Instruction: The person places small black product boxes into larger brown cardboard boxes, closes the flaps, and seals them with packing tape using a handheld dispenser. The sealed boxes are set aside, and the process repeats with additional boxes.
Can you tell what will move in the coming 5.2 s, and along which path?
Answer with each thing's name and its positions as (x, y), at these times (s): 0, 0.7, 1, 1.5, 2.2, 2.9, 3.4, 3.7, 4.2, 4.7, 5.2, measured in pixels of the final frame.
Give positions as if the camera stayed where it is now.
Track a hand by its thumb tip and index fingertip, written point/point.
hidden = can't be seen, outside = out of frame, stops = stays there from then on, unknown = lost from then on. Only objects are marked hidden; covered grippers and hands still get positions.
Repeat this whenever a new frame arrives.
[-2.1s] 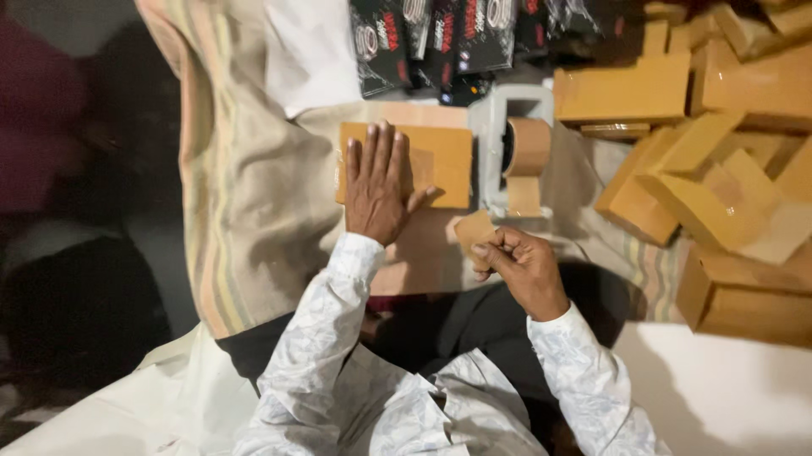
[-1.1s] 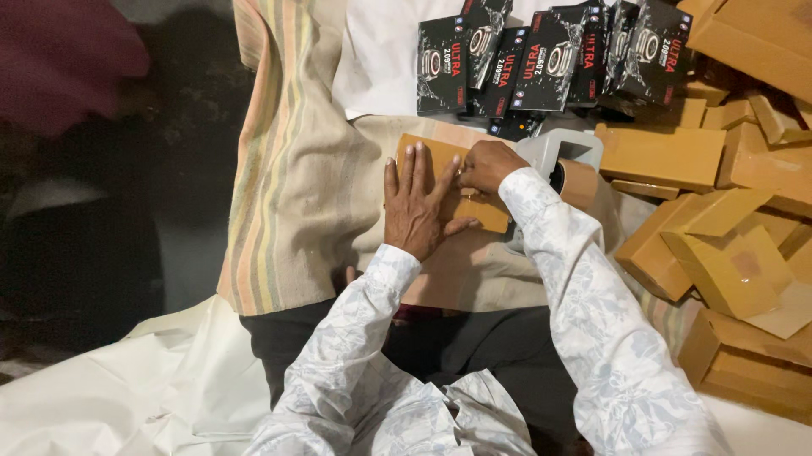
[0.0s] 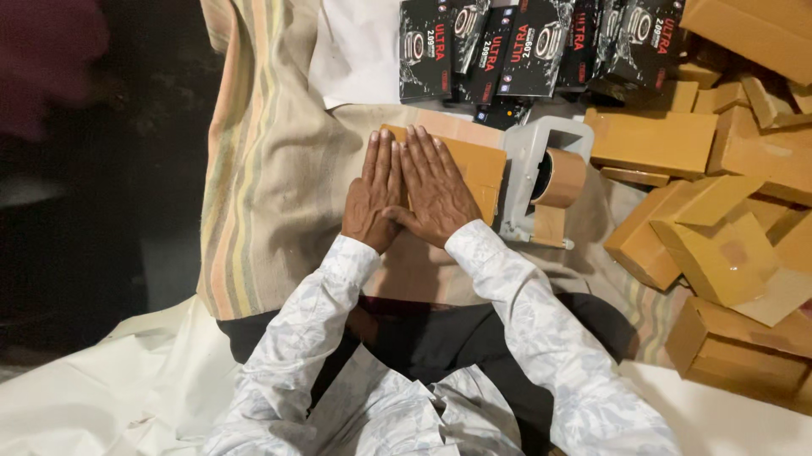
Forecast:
left hand: (401, 187)/(399, 138) (439, 208)/(453, 130) (439, 209)/(444, 124) (433, 214)/(432, 136) (452, 206)/(434, 120) (460, 197)/(420, 131) (467, 189)/(424, 139) (469, 189)/(418, 139) (458, 151)/(408, 134) (411, 214)/(434, 143) (427, 190)/(426, 147)
right hand: (381, 211)/(407, 140) (425, 193)/(476, 134) (429, 181)/(469, 128) (406, 195)/(445, 133) (423, 144)/(444, 121) (434, 138)/(452, 140) (437, 145)/(444, 140) (448, 139)/(466, 145) (429, 191)/(465, 137) (443, 212)/(448, 139) (453, 198)/(467, 152)

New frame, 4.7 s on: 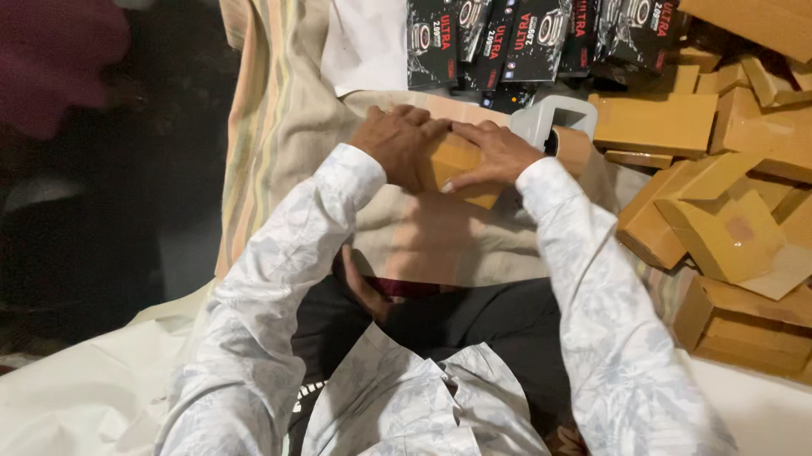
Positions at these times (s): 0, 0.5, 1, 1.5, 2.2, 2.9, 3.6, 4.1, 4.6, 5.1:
brown cardboard box: (444, 162) (451, 154) (439, 161) (436, 161) (448, 163) (443, 129) (444, 145) (446, 148) stops
left hand: (419, 196)/(442, 126) (435, 172)/(433, 130) (410, 109)/(382, 107) (388, 102)/(381, 118) (462, 215)/(436, 141) (446, 170)/(435, 96) (429, 184)/(449, 129) (437, 194)/(442, 107) (441, 199)/(444, 109) (443, 103)/(430, 113)
right hand: (451, 194)/(455, 124) (460, 179)/(474, 135) (441, 135)/(458, 112) (436, 123)/(453, 120) (471, 145)/(480, 129) (456, 154)/(476, 122) (434, 163)/(463, 124) (436, 146)/(456, 102) (441, 136)/(464, 123) (456, 124)/(466, 127)

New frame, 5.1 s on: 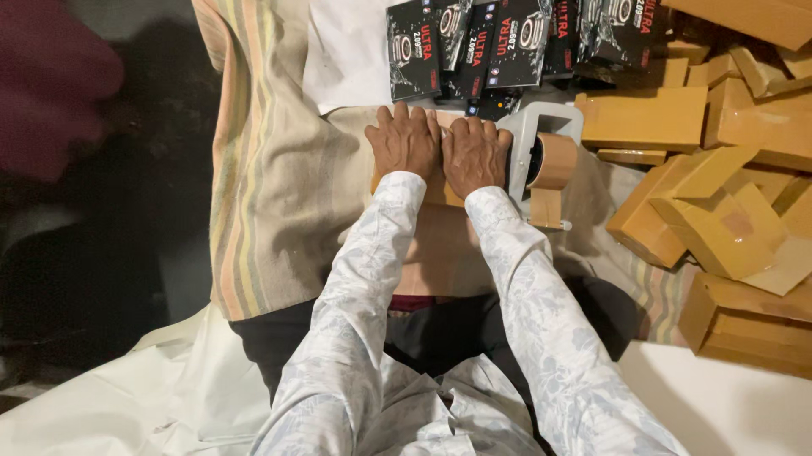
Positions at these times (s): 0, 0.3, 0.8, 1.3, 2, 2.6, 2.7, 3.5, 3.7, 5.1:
brown cardboard box: (439, 163) (438, 166) (439, 164) (438, 164) (426, 173) (429, 174) (426, 166) (426, 161) (427, 163) hidden
left hand: (431, 113)/(419, 124) (434, 128)/(419, 129) (392, 133)/(368, 109) (385, 135)/(378, 119) (372, 132)/(362, 129) (449, 215)/(452, 132) (442, 216)/(450, 133) (422, 209)/(427, 126) (427, 213)/(423, 120) (365, 160)/(382, 160)
right hand: (445, 134)/(456, 136) (447, 134)/(457, 138) (442, 134)/(460, 127) (421, 143)/(442, 101) (458, 155)/(475, 131) (422, 210)/(459, 149) (424, 208)/(460, 148) (419, 223)/(442, 129) (416, 219)/(442, 127) (494, 8)/(490, 7)

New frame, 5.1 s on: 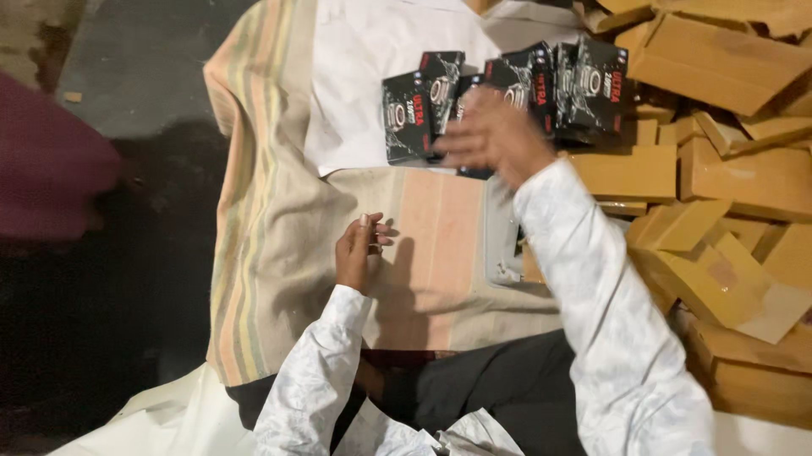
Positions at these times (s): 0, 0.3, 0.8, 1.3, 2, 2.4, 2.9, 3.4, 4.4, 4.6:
yellow-brown cardboard box with flaps: (713, 269) (713, 269) (713, 269) (719, 261) (518, 140) (425, 221) (426, 214) (422, 224) stops
stack of black ULTRA product boxes: (598, 86) (598, 86) (598, 86) (598, 86) (598, 86) (598, 86) (598, 86) (598, 86) (599, 98) (610, 177)
left hand: (365, 220)/(380, 218) (408, 227)/(416, 227) (424, 234)/(432, 234) (430, 239)/(436, 237) (326, 211)/(360, 200) (389, 225)/(377, 193) (419, 239)/(411, 185) (380, 211)/(413, 175) (386, 232)/(393, 176) (389, 235)/(390, 169)
right hand: (479, 96)/(475, 91) (426, 283)/(411, 258) (486, 322)/(470, 296) (675, 229)/(728, 233) (472, 267)/(472, 246) (420, 279)/(437, 255) (441, 228)/(472, 188) (457, 238)/(471, 198) (614, 111)/(611, 118) (651, 220)/(624, 223)

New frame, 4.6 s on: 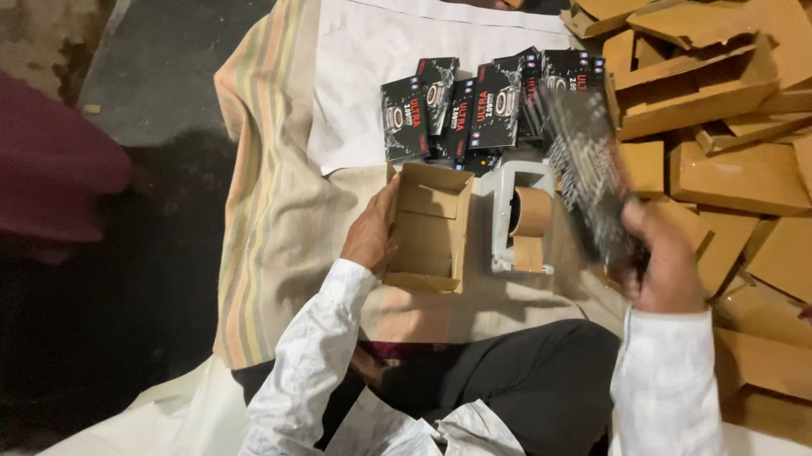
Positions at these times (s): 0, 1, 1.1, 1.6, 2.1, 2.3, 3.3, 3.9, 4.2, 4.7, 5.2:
yellow-brown cardboard box with flaps: (428, 229) (451, 231) (450, 231) (444, 235) (444, 235) (438, 233) (439, 234) (443, 226) (435, 230) (428, 248) (438, 243)
stack of black ULTRA product boxes: (594, 177) (441, 234) (441, 232) (447, 237) (448, 236) (448, 232) (448, 232) hidden hidden hidden hidden
left hand: (392, 238)/(394, 175) (427, 285)/(434, 238) (435, 286)/(434, 240) (442, 259)/(442, 224) (455, 284)/(443, 252) (454, 298)/(436, 268) (447, 246)/(433, 193) (460, 231)/(452, 195) (468, 262)/(450, 197) (425, 302)/(465, 232) (448, 291)/(495, 244)
right hand: (634, 217)/(611, 222) (446, 248)/(460, 228) (456, 243)/(467, 227) (450, 308)/(448, 289) (463, 310)/(463, 301) (457, 297)/(466, 277) (462, 209)/(450, 173) (478, 278)/(495, 252) (447, 315)/(458, 280) (546, 290)/(544, 285) (537, 249)/(533, 258)

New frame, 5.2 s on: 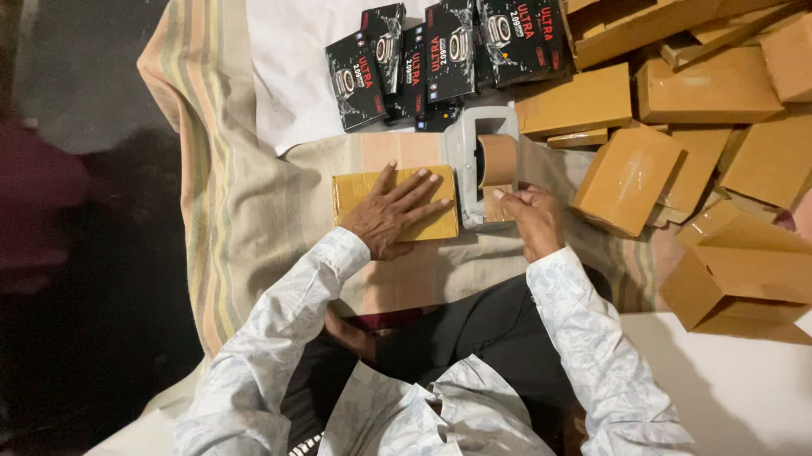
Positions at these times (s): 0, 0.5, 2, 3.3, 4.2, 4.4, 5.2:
yellow-brown cardboard box with flaps: (395, 205) (388, 206) (394, 203) (383, 197) (381, 189) stops
piece of brown packing tape: (499, 205) (500, 199) (469, 276) (384, 191) (374, 192) (380, 187) hidden
left hand: (412, 255)/(452, 198) (435, 247)/(477, 194) (441, 227)/(486, 198) (396, 239)/(352, 171) (369, 215)/(356, 177) (385, 228)/(352, 172) (392, 234)/(358, 153)
right hand: (499, 196)/(496, 205) (502, 192)/(504, 200) (463, 270)/(459, 270) (386, 200)/(396, 191) (352, 248)/(367, 181) (366, 221)/(399, 156) (357, 169)/(371, 145)

